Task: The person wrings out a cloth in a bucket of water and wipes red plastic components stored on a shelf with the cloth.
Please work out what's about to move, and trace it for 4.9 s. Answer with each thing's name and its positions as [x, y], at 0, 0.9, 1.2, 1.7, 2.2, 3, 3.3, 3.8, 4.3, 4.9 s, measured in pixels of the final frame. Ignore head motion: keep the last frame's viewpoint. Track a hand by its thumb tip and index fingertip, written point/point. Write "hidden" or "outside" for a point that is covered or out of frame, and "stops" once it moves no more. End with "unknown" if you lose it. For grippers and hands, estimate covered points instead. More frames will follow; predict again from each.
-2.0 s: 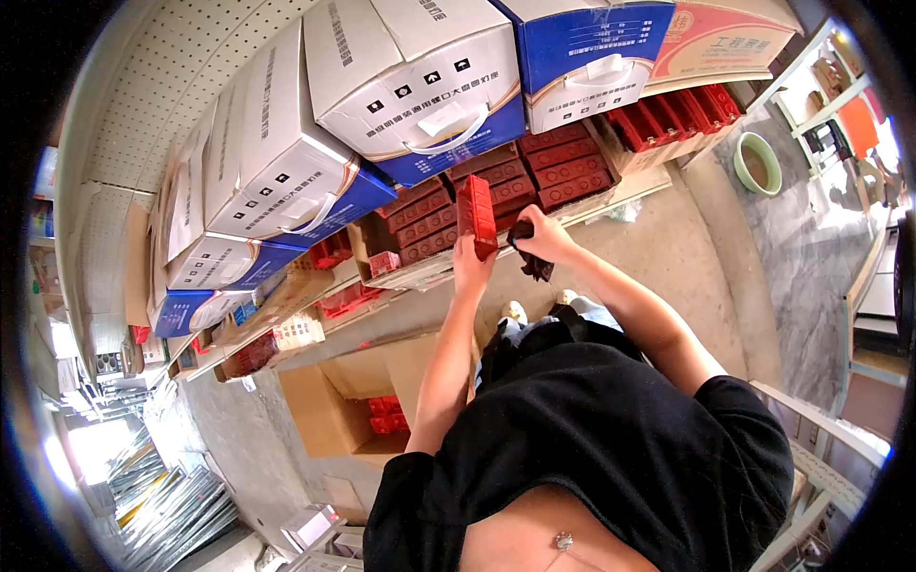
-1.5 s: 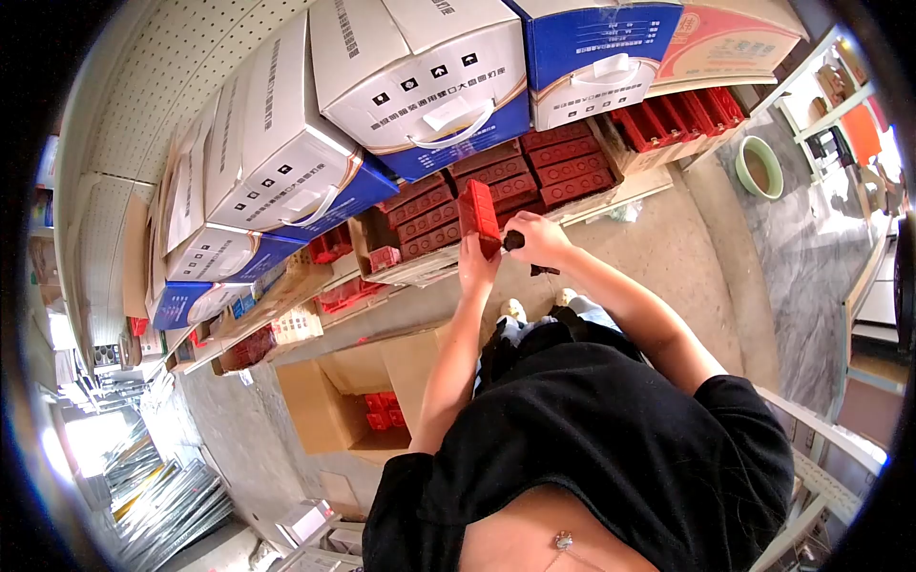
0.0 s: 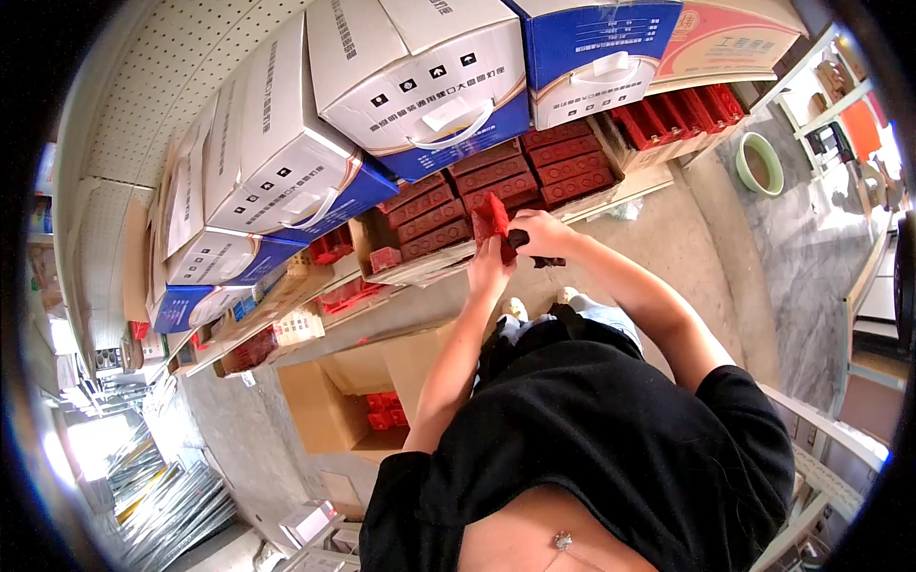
dark brown cloth: [530, 250] [522, 248] [529, 246] [522, 248] [530, 249] [554, 230] [557, 236] [556, 243] [558, 241] [557, 234]
left hand: [513, 257]/[499, 238] [512, 259]/[501, 239] [512, 259]/[501, 240] [512, 258]/[500, 236] [513, 258]/[500, 230] [487, 257]/[476, 233] [480, 256]/[471, 225] [496, 241]/[497, 214] [512, 239]/[510, 201] [515, 239]/[511, 204]
right hand: [522, 247]/[510, 229] [517, 251]/[509, 232] [521, 242]/[513, 225] [515, 247]/[507, 226] [515, 231]/[517, 216] [553, 208]/[554, 195] [555, 213]/[557, 208] [543, 220]/[549, 210] [548, 219]/[552, 211] [546, 216]/[545, 205]

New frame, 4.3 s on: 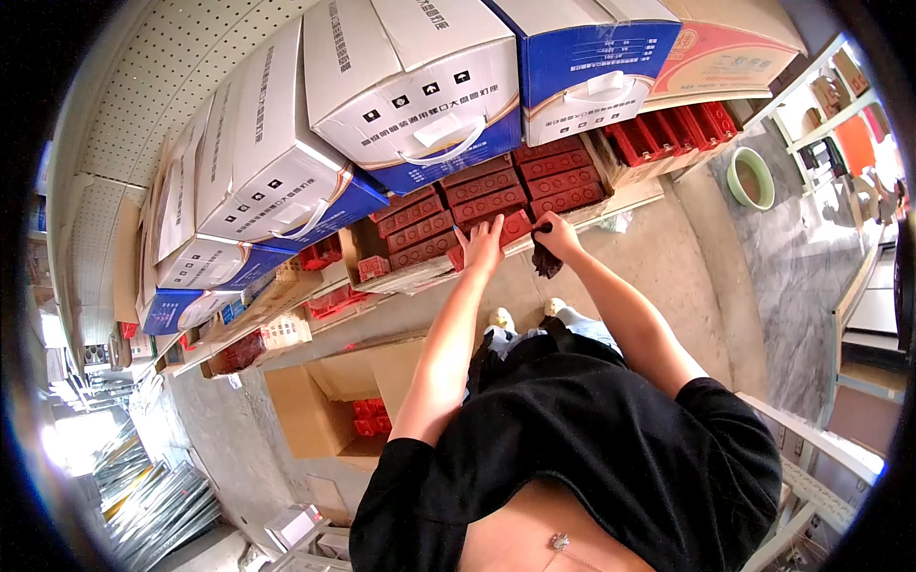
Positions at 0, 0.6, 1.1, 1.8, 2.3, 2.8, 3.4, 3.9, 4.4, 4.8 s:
dark brown cloth: [545, 256] [545, 249] [555, 248] [542, 247] [544, 242] [538, 241] [541, 236] [541, 238] [550, 258] [540, 248]
right hand: [537, 234]/[541, 226] [534, 231]/[534, 220] [545, 223]/[550, 215] [536, 219]/[541, 211] [533, 218]/[534, 209] [527, 217]/[529, 207] [525, 215]/[528, 211] [524, 219]/[531, 210] [548, 237]/[549, 234] [530, 222]/[534, 217]

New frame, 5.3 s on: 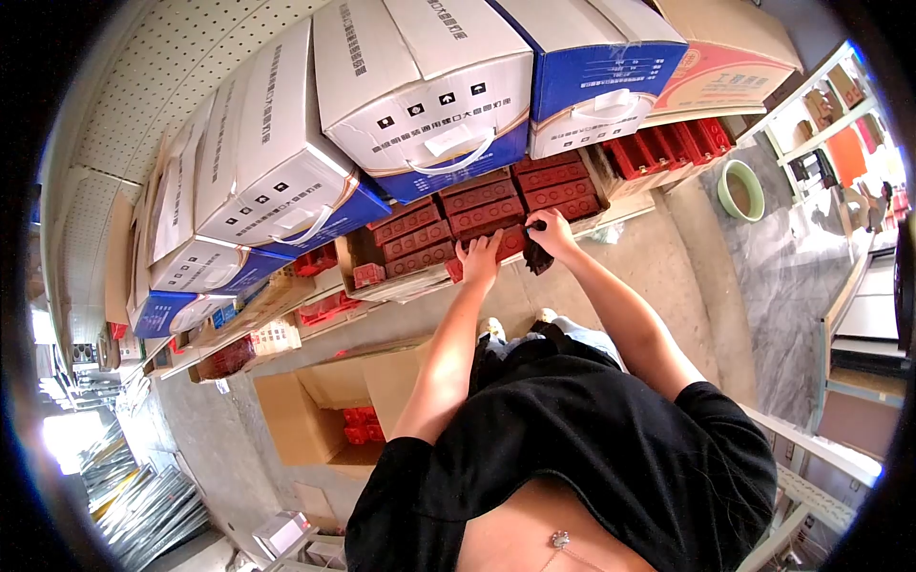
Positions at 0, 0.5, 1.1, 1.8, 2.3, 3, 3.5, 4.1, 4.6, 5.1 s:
right hand: [530, 231]/[530, 224] [524, 230]/[527, 224] [525, 228]/[528, 223] [545, 232]/[544, 226] [555, 232]/[559, 229] [534, 256]/[528, 250] [541, 237]/[546, 238] [529, 226]/[532, 235] [523, 227]/[515, 216] [515, 226]/[512, 222]

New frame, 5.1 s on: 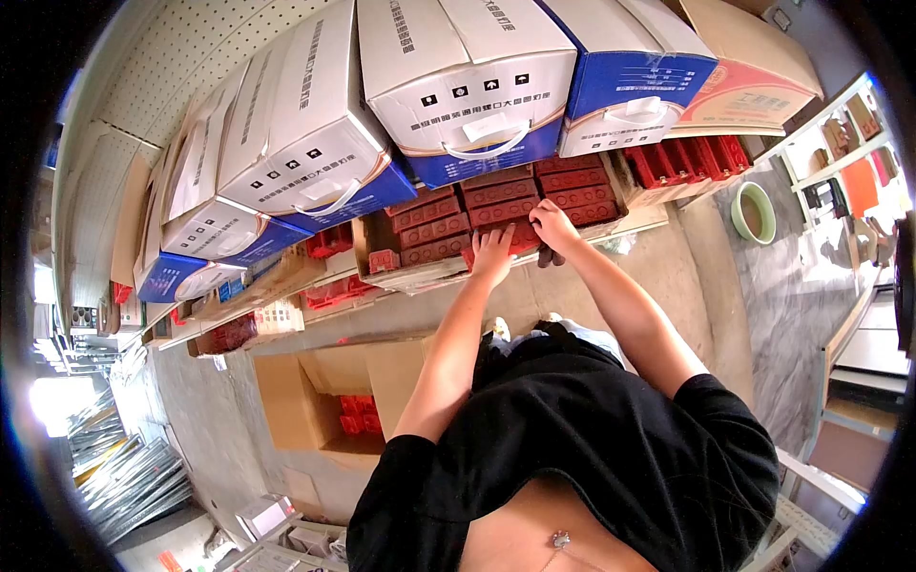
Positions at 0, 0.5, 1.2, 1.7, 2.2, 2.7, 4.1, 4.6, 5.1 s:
long red plastic junction box: [502, 242] [504, 243] [504, 245] [504, 243] [503, 242] [505, 242] [520, 242] [527, 242] [515, 242]
dark brown cloth: [550, 255] [546, 254] [544, 254] [535, 255] [544, 256] [531, 259] [548, 257] [570, 276] [533, 259]
left hand: [513, 256]/[510, 225] [513, 255]/[504, 226] [511, 258]/[503, 230] [512, 256]/[503, 227] [512, 257]/[503, 229] [512, 256]/[505, 230] [503, 265]/[489, 238] [510, 264]/[500, 235] [508, 262]/[499, 234]
right hand: [536, 223]/[533, 219] [537, 222]/[534, 220] [531, 223]/[532, 221] [538, 223]/[537, 220] [535, 223]/[535, 219] [538, 225]/[539, 224] [566, 228]/[569, 224] [569, 237]/[575, 233] [539, 229]/[540, 225]

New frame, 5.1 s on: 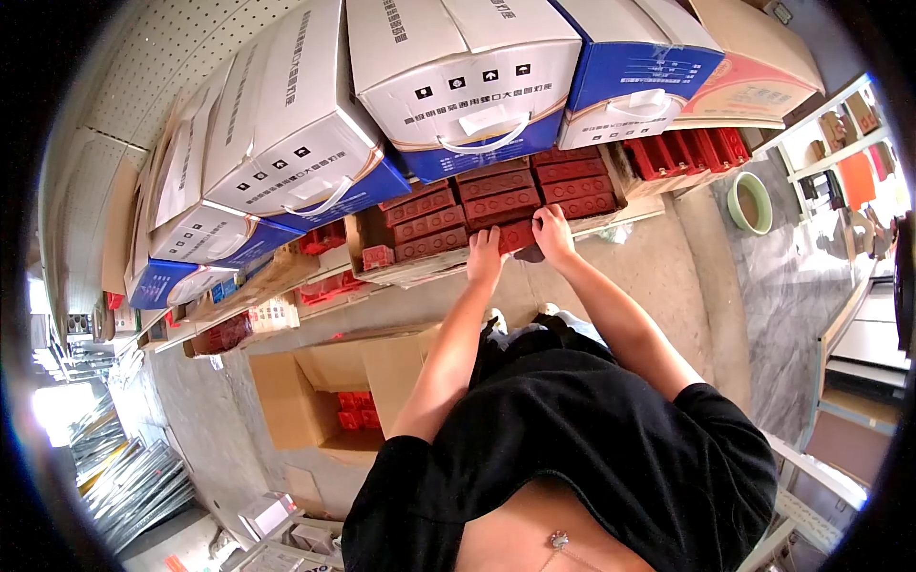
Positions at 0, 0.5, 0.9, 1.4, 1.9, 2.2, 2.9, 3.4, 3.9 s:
right hand: [537, 222]/[538, 218] [529, 225]/[530, 225] [531, 226]/[531, 225] [540, 224]/[538, 222] [528, 225]/[526, 225] [544, 215]/[547, 212] [525, 221]/[531, 214] [519, 224]/[516, 222] [505, 228]/[503, 227]

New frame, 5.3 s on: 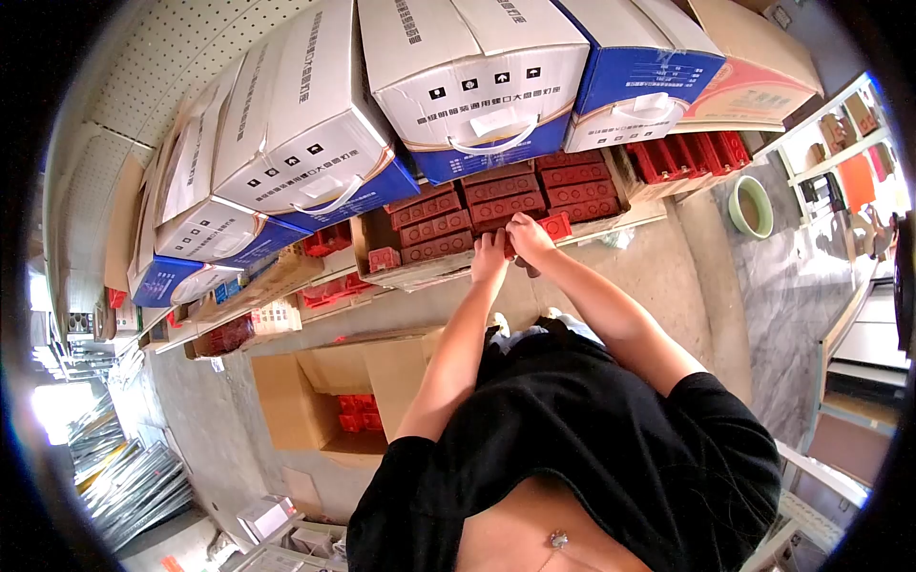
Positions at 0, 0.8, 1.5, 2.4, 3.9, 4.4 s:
right hand: [513, 235]/[508, 232] [537, 225]/[539, 220] [519, 227]/[517, 226] [515, 227]/[513, 228] [517, 223]/[518, 220] [526, 227]/[527, 224]

